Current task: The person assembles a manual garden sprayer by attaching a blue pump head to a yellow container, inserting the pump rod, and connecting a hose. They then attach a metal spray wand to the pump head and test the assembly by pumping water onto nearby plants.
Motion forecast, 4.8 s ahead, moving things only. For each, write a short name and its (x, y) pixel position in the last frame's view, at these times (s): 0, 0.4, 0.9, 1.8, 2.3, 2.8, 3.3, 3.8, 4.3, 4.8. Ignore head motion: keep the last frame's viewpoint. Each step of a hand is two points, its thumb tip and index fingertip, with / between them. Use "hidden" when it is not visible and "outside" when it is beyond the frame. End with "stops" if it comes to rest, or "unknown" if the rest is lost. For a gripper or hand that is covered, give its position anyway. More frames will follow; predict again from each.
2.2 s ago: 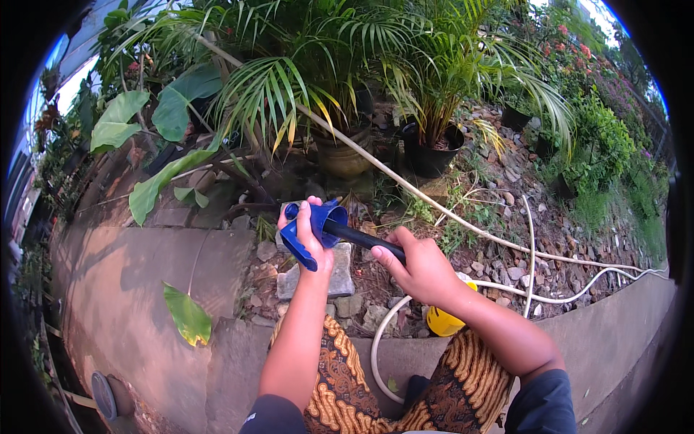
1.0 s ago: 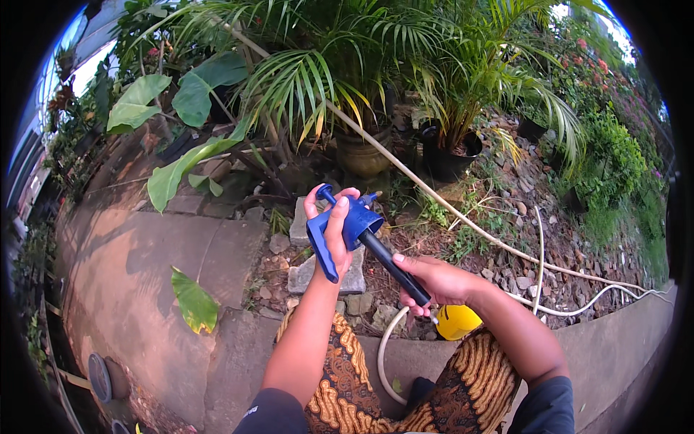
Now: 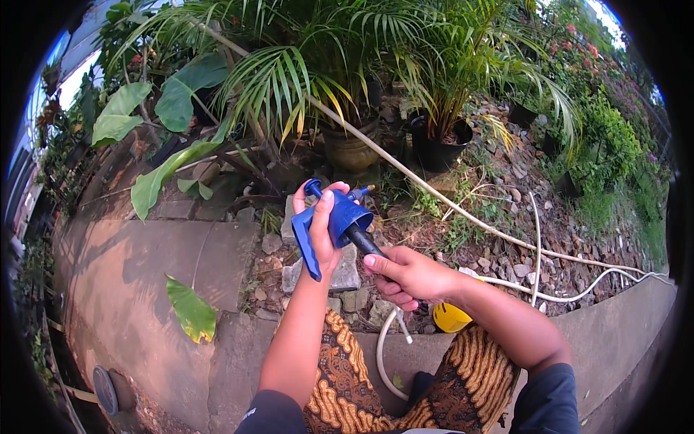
left hand: (330, 194)/(318, 182) (326, 196)/(310, 182) (319, 192)/(313, 185) (305, 199)/(333, 197) (311, 194)/(327, 190) (315, 196)/(330, 194) (317, 192)/(332, 189) (319, 193)/(333, 189) (308, 196)/(331, 187) (312, 193)/(326, 190)
right hand: (371, 260)/(374, 269) (376, 250)/(376, 273) (375, 258)/(388, 255) (367, 259)/(363, 279) (375, 258)/(381, 261) (373, 259)/(389, 245) (385, 257)/(398, 251) (391, 259)/(399, 253) (370, 256)/(367, 280) (364, 268)/(373, 276)

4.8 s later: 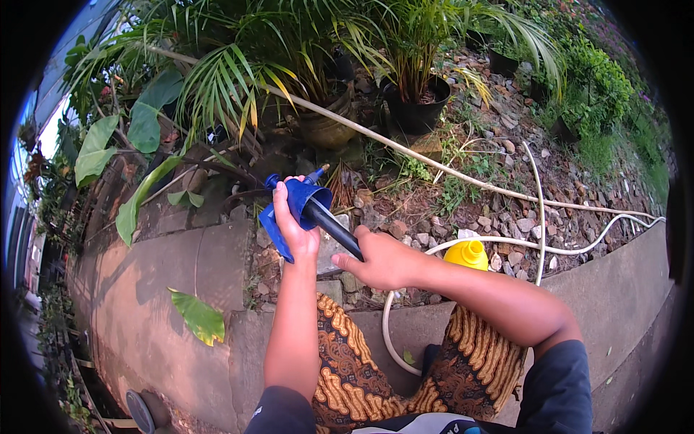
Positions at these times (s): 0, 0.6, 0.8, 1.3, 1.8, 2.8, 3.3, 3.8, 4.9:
blue sprayer pump head with black tube: (307, 204) (308, 206) (313, 204) (332, 197) (331, 204) (317, 209) (385, 234) (425, 249) (376, 206)
metal plunger rod with blue knob and cap: (272, 181) (274, 184) (281, 181) (298, 163) (294, 159) (304, 154) (413, 186) (481, 191) (464, 143)
left hand: (278, 183)/(294, 176) (276, 187)/(293, 181) (280, 184)/(297, 176) (305, 185)/(322, 167) (317, 205)/(357, 172) (343, 218)/(353, 182) (413, 233)/(396, 199) (446, 253)/(435, 213) (405, 216)/(383, 163)
right hand: (342, 249)/(355, 256) (344, 236)/(351, 246) (347, 224)/(348, 251) (352, 225)/(356, 253) (359, 229)/(359, 248) (356, 216)/(355, 254) (394, 159)/(412, 173) (490, 123)/(496, 148) (528, 120)/(524, 131)

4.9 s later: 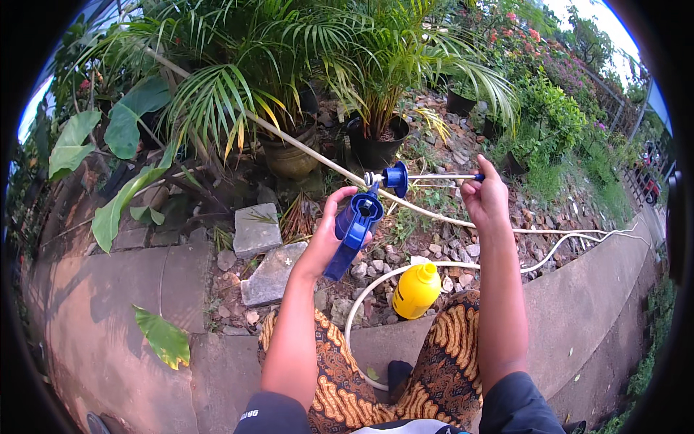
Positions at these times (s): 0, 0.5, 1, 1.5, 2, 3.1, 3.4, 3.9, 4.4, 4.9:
blue sprayer pump head with black tube: (356, 226) (343, 229) (345, 235) (355, 235) (357, 238) (375, 278) (363, 341) (383, 331) stops
metal plunger rod with blue knob and cap: (423, 177) (421, 191) (423, 207) (421, 208) (424, 211) (449, 235) (425, 236) (383, 239) stops
left hand: (372, 238)/(353, 192) (345, 258)/(321, 204) (357, 268)/(325, 205) (333, 252)/(339, 208) (334, 257)/(343, 211) (365, 298)/(371, 269) (352, 341)/(366, 321) (388, 240)/(392, 247) (395, 246)/(400, 250) (403, 244)/(396, 244)
right hand: (480, 157)/(476, 166) (480, 154)/(476, 158) (483, 152)/(479, 160) (482, 151)/(478, 160) (484, 150)/(480, 159) (484, 186)/(483, 197) (450, 190)/(451, 201) (412, 241)/(422, 228) (410, 275)/(419, 265) (409, 268)/(415, 258)

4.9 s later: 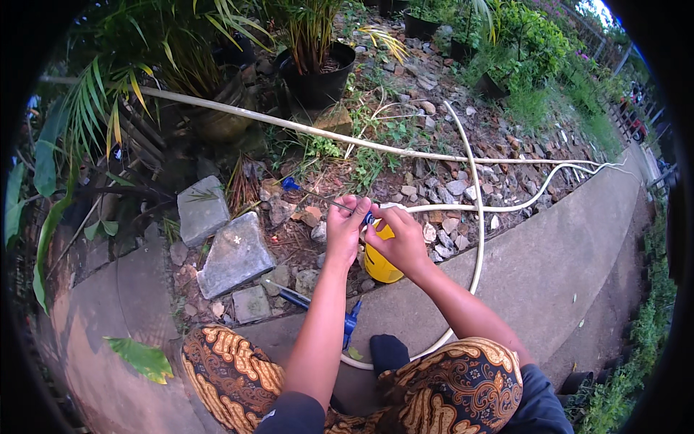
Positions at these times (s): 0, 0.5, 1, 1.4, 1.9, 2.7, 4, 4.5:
metal plunger rod with blue knob and cap: (330, 202) (350, 186) (344, 186) (391, 212) (357, 236) (406, 215) (390, 227) (399, 219)
yellow sprayer bottle: (383, 258) (383, 258) (387, 253) (450, 259) (457, 271) (467, 272) stops
left hand: (361, 199)/(353, 199) (365, 210)/(374, 205) (360, 224)/(362, 212) (383, 244)/(390, 241) (395, 256)/(400, 252) (400, 256)/(407, 253) (407, 259)/(412, 256) (406, 260)/(413, 255)
right hand: (373, 229)/(377, 216) (369, 230)/(377, 211) (377, 238)/(384, 222) (404, 263)/(408, 248) (406, 268)/(411, 259) (411, 266)/(419, 256) stops

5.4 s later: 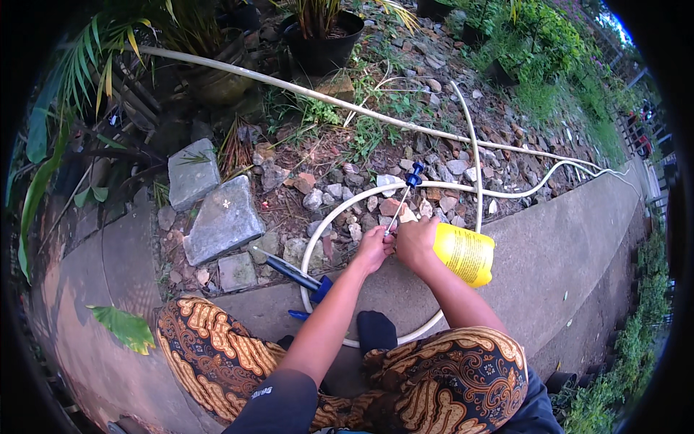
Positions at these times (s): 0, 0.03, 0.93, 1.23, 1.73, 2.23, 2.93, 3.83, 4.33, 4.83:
metal plunger rod with blue knob and cap: (406, 195) (407, 192) (414, 195) (419, 201) (400, 188) (392, 183) (400, 179) (368, 171) (414, 161) (467, 202)
yellow sprayer bottle: (458, 253) (458, 249) (459, 248) (455, 241) (453, 233) (443, 218) (442, 186) (515, 234) (541, 246) (541, 246)
left hand: (385, 229)/(394, 228) (386, 228)/(394, 227) (385, 227)/(393, 231) (390, 230)/(400, 235) (389, 228)/(399, 234) (378, 218)/(388, 216) (387, 221)/(395, 222) (388, 220)/(397, 215) (391, 211)/(413, 195) (402, 209)/(410, 197)
right hand: (404, 243)/(409, 235) (403, 242)/(409, 234) (400, 238)/(409, 231) (401, 233)/(409, 223) (399, 231)/(406, 218) (382, 225)/(389, 208) (391, 215)/(391, 195) (526, 207)/(535, 209) (531, 225)/(555, 224) (426, 198)/(430, 186)

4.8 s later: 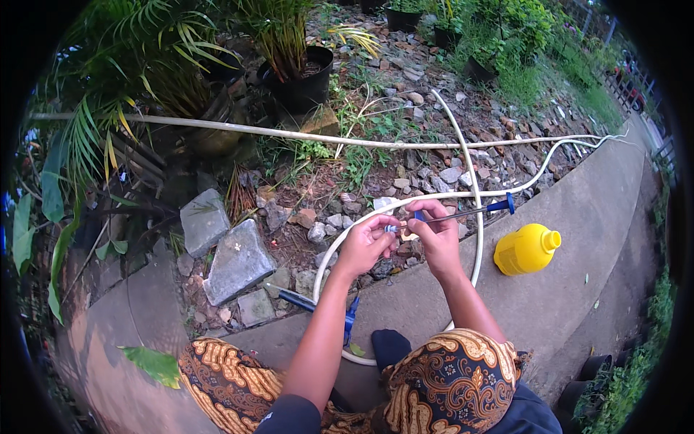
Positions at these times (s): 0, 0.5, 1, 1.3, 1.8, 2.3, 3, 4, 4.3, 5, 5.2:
metal plunger rod with blue knob and cap: (453, 215) (447, 246) (444, 239) (444, 233) (447, 218) (449, 209) (433, 211) (424, 233) (426, 232) (434, 219) (434, 217)
left hand: (393, 233)/(400, 220) (389, 227)/(397, 227) (390, 235)/(398, 233) (386, 232)/(396, 237) (390, 228)/(398, 233) (404, 235)/(403, 223) (387, 222)/(388, 201) (385, 209)/(386, 192) (388, 213)/(392, 202) (388, 204)/(385, 190) (382, 201)/(381, 188)
right hand: (410, 220)/(412, 208) (401, 253)/(401, 239) (400, 256)/(399, 240) (401, 261)/(398, 246) (406, 247)/(403, 231) (426, 211)/(426, 199) (485, 196)/(475, 197) (439, 242)/(445, 249) (441, 237)/(445, 246) (473, 219)/(460, 231) (483, 219)/(471, 230)

